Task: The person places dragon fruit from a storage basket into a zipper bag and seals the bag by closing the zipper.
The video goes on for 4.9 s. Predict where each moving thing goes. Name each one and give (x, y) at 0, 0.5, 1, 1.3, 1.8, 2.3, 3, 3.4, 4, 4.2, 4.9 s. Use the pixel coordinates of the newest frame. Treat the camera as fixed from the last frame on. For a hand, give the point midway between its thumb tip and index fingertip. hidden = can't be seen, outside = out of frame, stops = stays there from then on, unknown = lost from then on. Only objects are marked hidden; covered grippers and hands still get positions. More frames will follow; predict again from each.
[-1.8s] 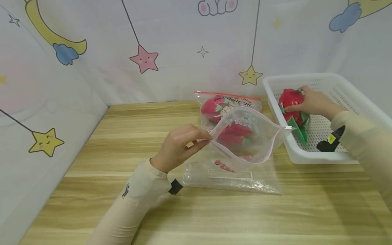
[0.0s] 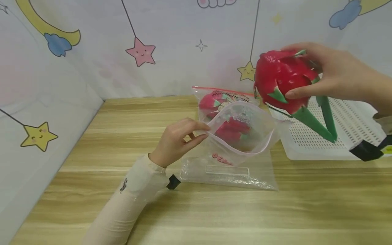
red dragon fruit with green leaves: (286, 82) (263, 107) (248, 124) (243, 127) (238, 129) (233, 130) (232, 136) (228, 141) (222, 146) (221, 152) (223, 162)
clear Berry Bunny bag with pink zipper: (236, 148) (234, 151) (232, 154) (231, 155) (230, 156) (229, 156) (229, 158) (227, 160) (225, 165) (224, 166) (222, 168)
left hand: (204, 135) (204, 133) (204, 132) (205, 131) (204, 131) (202, 129) (200, 130) (199, 129) (197, 127) (196, 128) (196, 132)
right hand: (281, 76) (255, 105) (238, 125) (231, 130) (227, 130) (223, 130) (215, 135) (212, 143) (207, 146) (207, 151) (210, 162)

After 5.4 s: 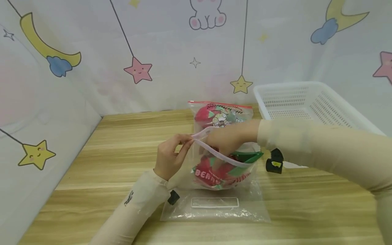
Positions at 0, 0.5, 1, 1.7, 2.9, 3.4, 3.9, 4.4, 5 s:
red dragon fruit with green leaves: (218, 171) (218, 169) (218, 169) (218, 169) (225, 166) (228, 172) (226, 176) (226, 176) (225, 179)
clear Berry Bunny bag with pink zipper: (219, 176) (220, 175) (221, 174) (219, 173) (226, 155) (226, 153) (224, 152) stops
left hand: (189, 141) (189, 140) (188, 139) (187, 138) (172, 131) (159, 127) (159, 121) (159, 117) (183, 118)
right hand: (203, 161) (210, 149) (236, 129) (246, 146) (265, 128) (278, 120) (278, 117) (276, 116) (275, 115)

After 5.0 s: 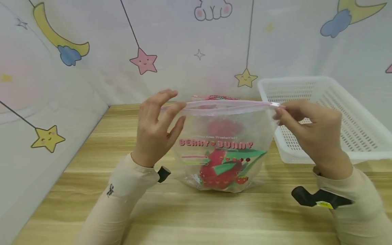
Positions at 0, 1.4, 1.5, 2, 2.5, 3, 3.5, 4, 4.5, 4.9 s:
red dragon fruit with green leaves: (220, 169) (230, 169) stops
left hand: (181, 109) (262, 113) (263, 116) (260, 118) (264, 119) (252, 117) (237, 117) (226, 117) (221, 118) (223, 118)
right hand: (273, 109) (269, 116) (269, 117) (265, 119) (266, 120) (269, 120) (273, 118) (274, 117) (274, 116) (269, 116)

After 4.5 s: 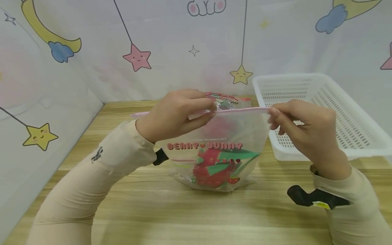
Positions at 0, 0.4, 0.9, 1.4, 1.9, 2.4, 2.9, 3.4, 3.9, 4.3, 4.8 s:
red dragon fruit with green leaves: (214, 168) (214, 168) (214, 168) (214, 168) (214, 168) (214, 168) (214, 168) (220, 167) (218, 163) (220, 157) (219, 154)
clear Berry Bunny bag with pink zipper: (209, 146) (209, 147) (211, 147) (212, 146) (214, 145) (217, 143) (219, 142) (218, 141) (220, 134) (221, 129) (220, 128)
left hand: (210, 116) (213, 117) (205, 117) (189, 116) (175, 116) (164, 114) (153, 116) (156, 109) (163, 94) (171, 87) (175, 87)
right hand: (264, 114) (259, 114) (261, 118) (264, 114) (266, 112) (267, 109) (270, 107) (271, 104) (269, 92) (265, 88) (259, 86)

